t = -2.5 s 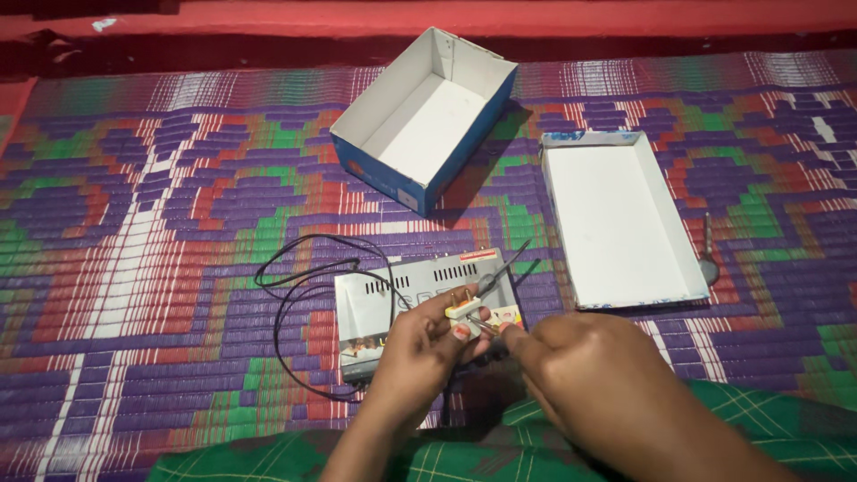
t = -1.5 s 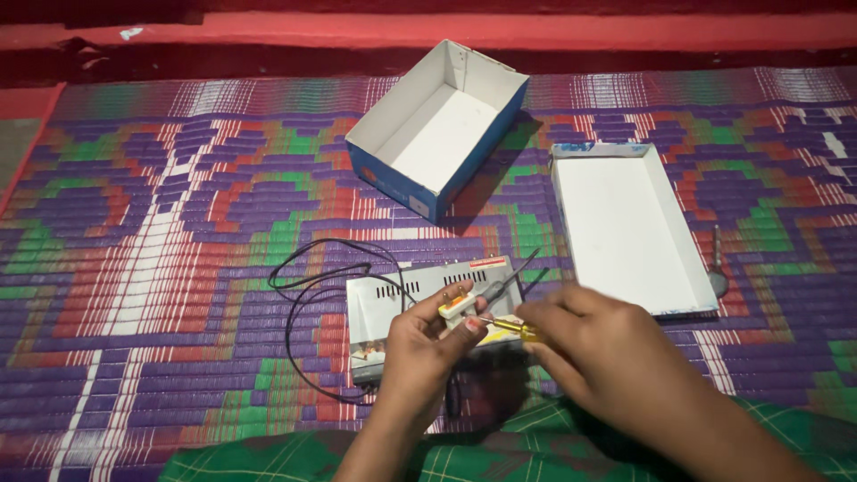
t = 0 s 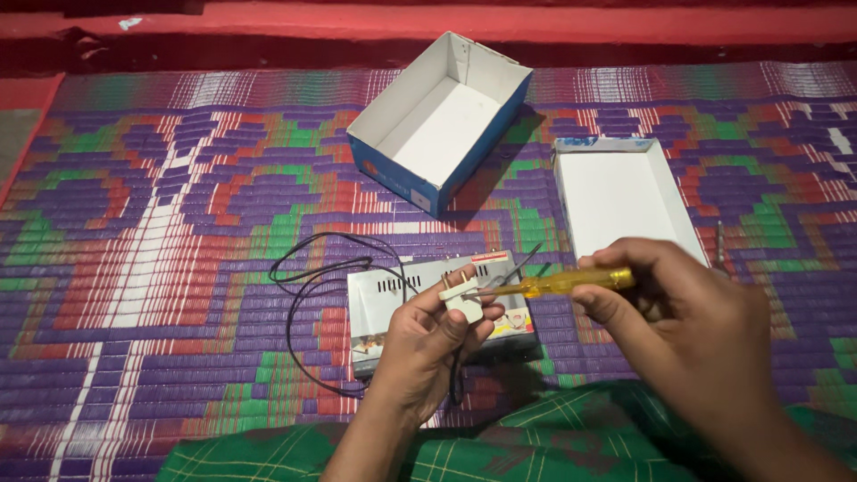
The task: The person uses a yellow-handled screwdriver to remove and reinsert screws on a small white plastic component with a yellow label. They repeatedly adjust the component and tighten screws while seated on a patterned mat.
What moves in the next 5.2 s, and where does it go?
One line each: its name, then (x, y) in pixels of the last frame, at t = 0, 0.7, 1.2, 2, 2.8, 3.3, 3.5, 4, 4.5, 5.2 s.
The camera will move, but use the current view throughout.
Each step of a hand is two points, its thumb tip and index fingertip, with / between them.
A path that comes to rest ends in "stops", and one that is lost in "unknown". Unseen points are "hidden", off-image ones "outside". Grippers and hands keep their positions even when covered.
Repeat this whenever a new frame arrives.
small white electrical plug: (463, 300) (463, 295) (461, 296) (459, 295) (472, 304) (491, 317) (498, 320) (491, 322) (501, 324) (511, 338)
yellow-handled screwdriver: (552, 284) (546, 291) (523, 306) (521, 305) (575, 347) (578, 352) (580, 354) (584, 359) (572, 366) (576, 381)
left hand: (462, 308)/(474, 273) (461, 300)/(467, 300) (462, 303)/(473, 302) (462, 300)/(469, 299) (471, 308)/(477, 295) (487, 324)/(489, 296) (491, 325)/(505, 304) (488, 327)/(499, 317) (499, 330)/(511, 321) (512, 348)/(520, 344)
right hand: (587, 290)/(601, 259) (570, 303)/(590, 267) (559, 339)/(560, 335) (562, 341)/(552, 314) (547, 286)/(533, 275) (514, 313)/(508, 300) (516, 313)/(510, 301) (513, 311)/(500, 306) (522, 304)/(516, 316) (512, 314)/(515, 316)

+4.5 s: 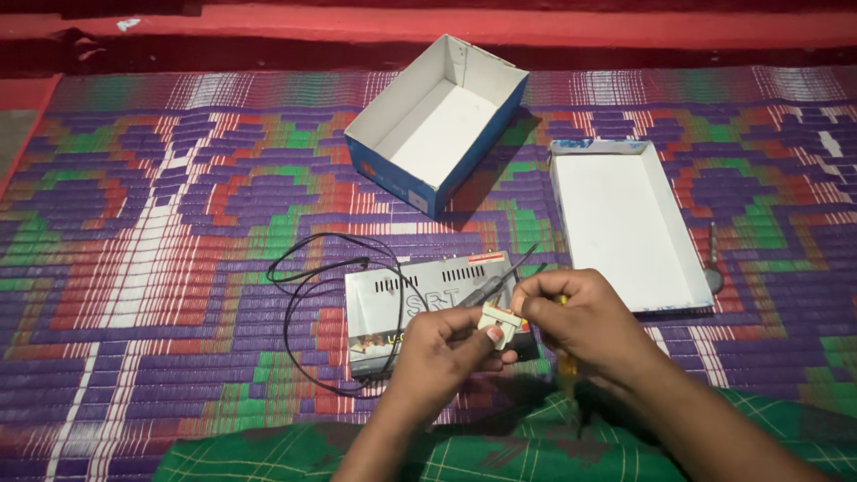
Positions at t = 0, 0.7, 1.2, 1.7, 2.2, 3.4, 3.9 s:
small white electrical plug: (498, 324) (508, 337) (495, 332) (499, 329) (488, 323) (468, 305) (461, 301)
yellow-handled screwdriver: (568, 364) (572, 379) (575, 367) (583, 359) (578, 359) (549, 289) (541, 286)
left hand: (496, 330)/(508, 321) (509, 348)/(516, 343) (495, 337)/(504, 342) (494, 334)/(503, 342) (486, 327)/(500, 325) (474, 316)/(484, 316) (465, 314)/(474, 312)
right hand: (519, 304)/(513, 316) (509, 313)/(511, 316) (514, 293)/(501, 309) (513, 317)/(492, 301) (514, 320)/(505, 315) (558, 272)/(556, 246) (549, 291)/(564, 265)

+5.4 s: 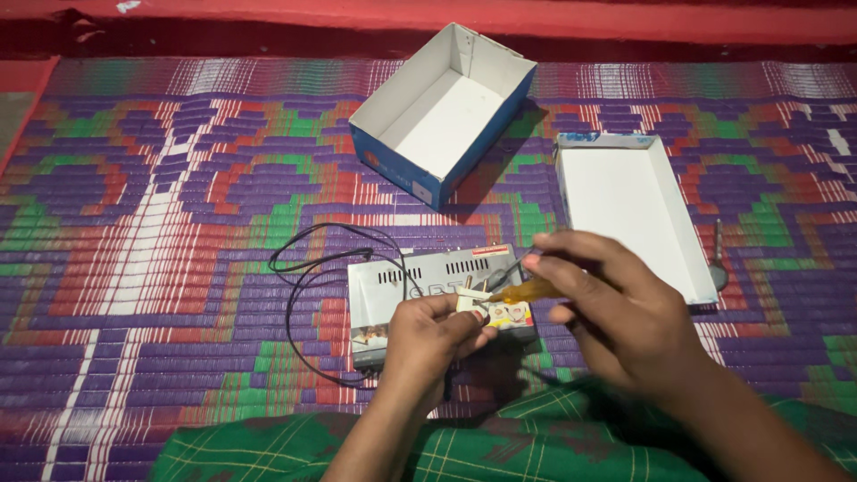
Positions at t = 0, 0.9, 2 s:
right hand: (553, 304)/(533, 262) (552, 303)/(564, 274) (558, 303)/(560, 270)

